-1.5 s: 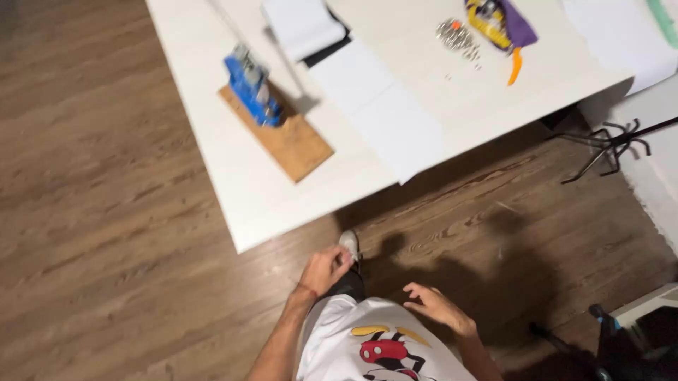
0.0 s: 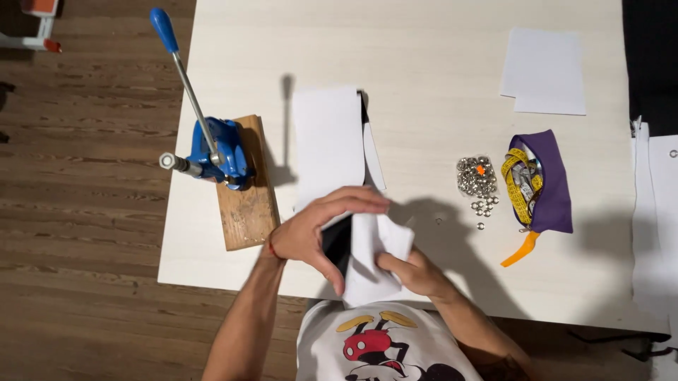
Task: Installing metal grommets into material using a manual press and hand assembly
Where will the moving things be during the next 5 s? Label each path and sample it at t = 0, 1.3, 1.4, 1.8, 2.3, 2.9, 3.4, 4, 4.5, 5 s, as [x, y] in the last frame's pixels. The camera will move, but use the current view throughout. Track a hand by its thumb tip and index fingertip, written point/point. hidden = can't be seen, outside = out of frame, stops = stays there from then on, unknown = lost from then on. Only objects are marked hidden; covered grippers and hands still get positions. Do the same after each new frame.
white and black fabric piece: [355, 238] [252, 239] [248, 234] [248, 237] [249, 228] [259, 225] [257, 226] [266, 226] stops
left hand: [344, 297]/[385, 209] [219, 196]/[220, 194] [215, 186]/[219, 185] [221, 194]/[227, 193] [213, 173]/[218, 178] [214, 171]/[218, 179] [216, 171]/[218, 178] [220, 177]/[222, 183] [224, 178]/[226, 185] [222, 175]/[222, 181]
right hand: [378, 260]/[367, 254] [258, 175]/[272, 176] [249, 171]/[265, 174] [258, 174]/[272, 180] [256, 159]/[268, 164] [272, 164]/[282, 165] [271, 168]/[282, 163] [272, 160]/[280, 156] [260, 155]/[282, 170] [279, 178]/[282, 168]

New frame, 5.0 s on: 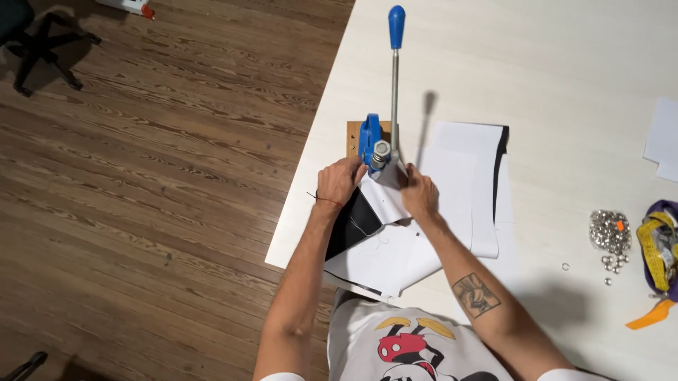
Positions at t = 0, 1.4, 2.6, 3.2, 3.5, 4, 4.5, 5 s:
white and black fabric piece: [390, 224] [392, 220] [389, 225] [388, 219] [385, 223] [407, 237] [448, 254] [462, 254]
silver metal grommet: [608, 282] [608, 282] [608, 282] [608, 282] [609, 279] [560, 270] [476, 255] [491, 259]
left hand: [367, 163]/[358, 170] [368, 159]/[363, 161] [360, 169]/[359, 172] [368, 174]/[362, 168] [361, 172]/[357, 169] [385, 203]/[383, 197] [445, 250]/[437, 242] [475, 266]/[462, 256]
right hand: [403, 179]/[403, 170] [414, 161]/[439, 171] [463, 196]/[473, 188] [601, 280]/[621, 276] [601, 275]/[608, 273] [579, 256]/[590, 252] [468, 259]/[472, 258] [483, 264]/[485, 261]

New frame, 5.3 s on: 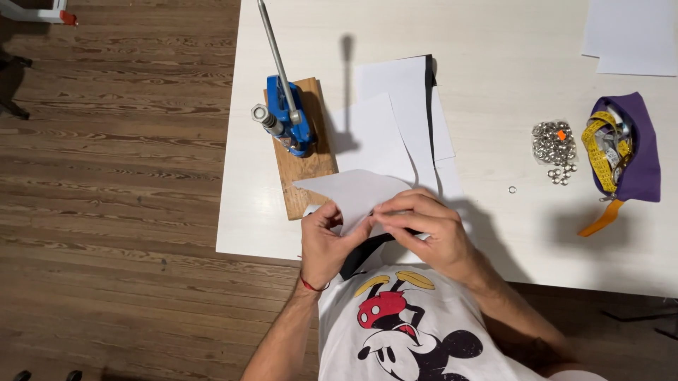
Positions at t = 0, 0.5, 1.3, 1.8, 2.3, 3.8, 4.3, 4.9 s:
white and black fabric piece: [362, 203] [345, 224] [373, 243] [381, 241] [384, 243] [400, 243] [403, 239] [407, 246]
silver metal grommet: [372, 214] [379, 230] [397, 270] [410, 283] [413, 289] [424, 310] [425, 312] [433, 331]
left hand: [370, 223]/[355, 224] [384, 235]/[387, 243] [397, 294]/[402, 291] [399, 301]/[407, 294] [404, 308]/[413, 301] [418, 320]/[425, 318] [421, 322]/[430, 324] [399, 354]/[391, 354]
right hand: [384, 224]/[378, 219] [400, 214]/[373, 212] [418, 276]/[412, 260] [440, 284]/[439, 296] [445, 286]/[434, 291] [475, 322]/[467, 332] [449, 304]/[450, 313] [452, 316]/[466, 336]

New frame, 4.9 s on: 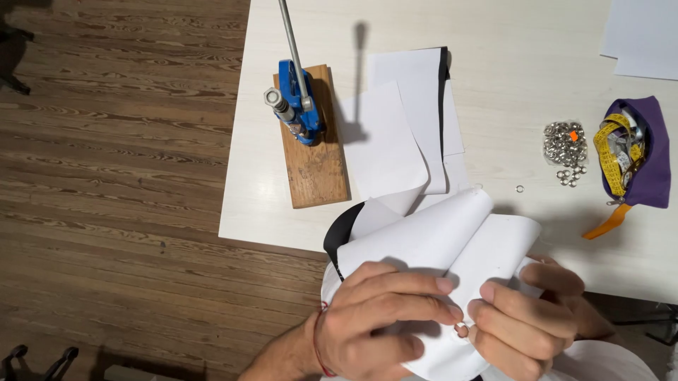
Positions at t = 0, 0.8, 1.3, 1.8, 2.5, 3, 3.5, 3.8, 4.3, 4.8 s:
white and black fabric piece: [429, 241] [416, 250] [416, 248] [423, 240] [419, 230] [424, 244] [432, 234] [458, 238] [476, 242] [467, 240]
silver metal grommet: [462, 330] [488, 371] [487, 370] [480, 363] [472, 343] [485, 370] [469, 342] [480, 314] [506, 302] [497, 245]
left hand: [424, 352]/[412, 350] [430, 318]/[449, 317] [474, 296]/[462, 313] [434, 361]/[467, 369] [439, 349]/[466, 356] [408, 342]/[446, 353] [442, 371]/[457, 352] [471, 372]/[478, 331] [501, 378]/[503, 324] [436, 182]/[462, 124]
right hand: [471, 314]/[484, 335] [507, 357]/[500, 364] [419, 334]/[425, 310] unknown

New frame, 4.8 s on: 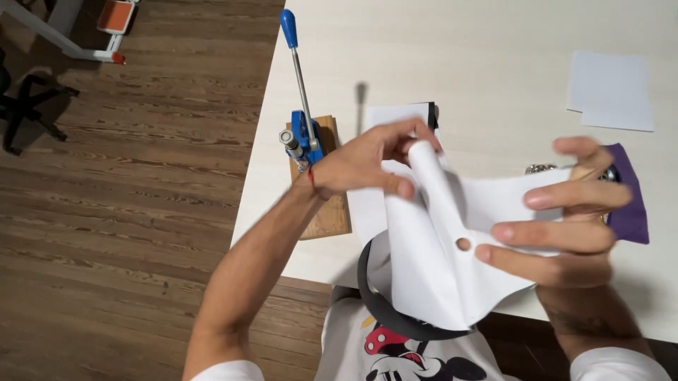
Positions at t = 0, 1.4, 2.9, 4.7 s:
white and black fabric piece: [440, 241] [393, 238] [354, 207] [352, 206]
silver metal grommet: [463, 244] [386, 219] hidden hidden
left hand: [414, 195]/[435, 154] [356, 250]/[335, 225] [303, 209]/[286, 183] [324, 171]/[314, 161]
right hand: [477, 233]/[481, 263] [418, 206]/[406, 204] [341, 156]/[344, 159] [317, 56]/[318, 53]

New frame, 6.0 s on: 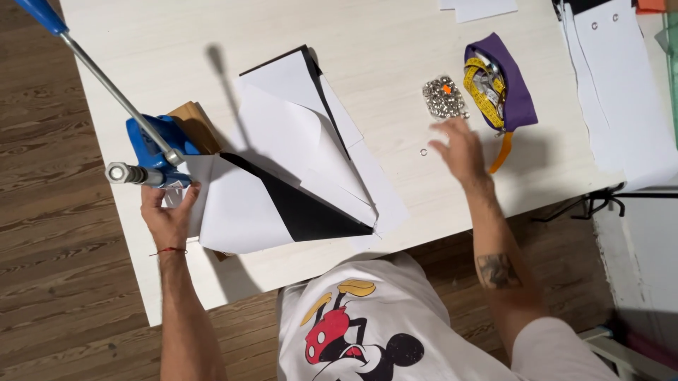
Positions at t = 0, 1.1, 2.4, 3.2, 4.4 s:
white and black fabric piece: [270, 199] [273, 207] [265, 206] stops
thin metal washer ring: [424, 151] [220, 180] [189, 194] [195, 196] hidden
left hand: [201, 184]/[182, 178] [205, 184]/[182, 179] [200, 188]/[190, 184] stops
right hand: [431, 144]/[431, 131] [222, 181]/[221, 172] [188, 196]/[195, 182] [186, 196]/[193, 178] [171, 146]/[169, 139]

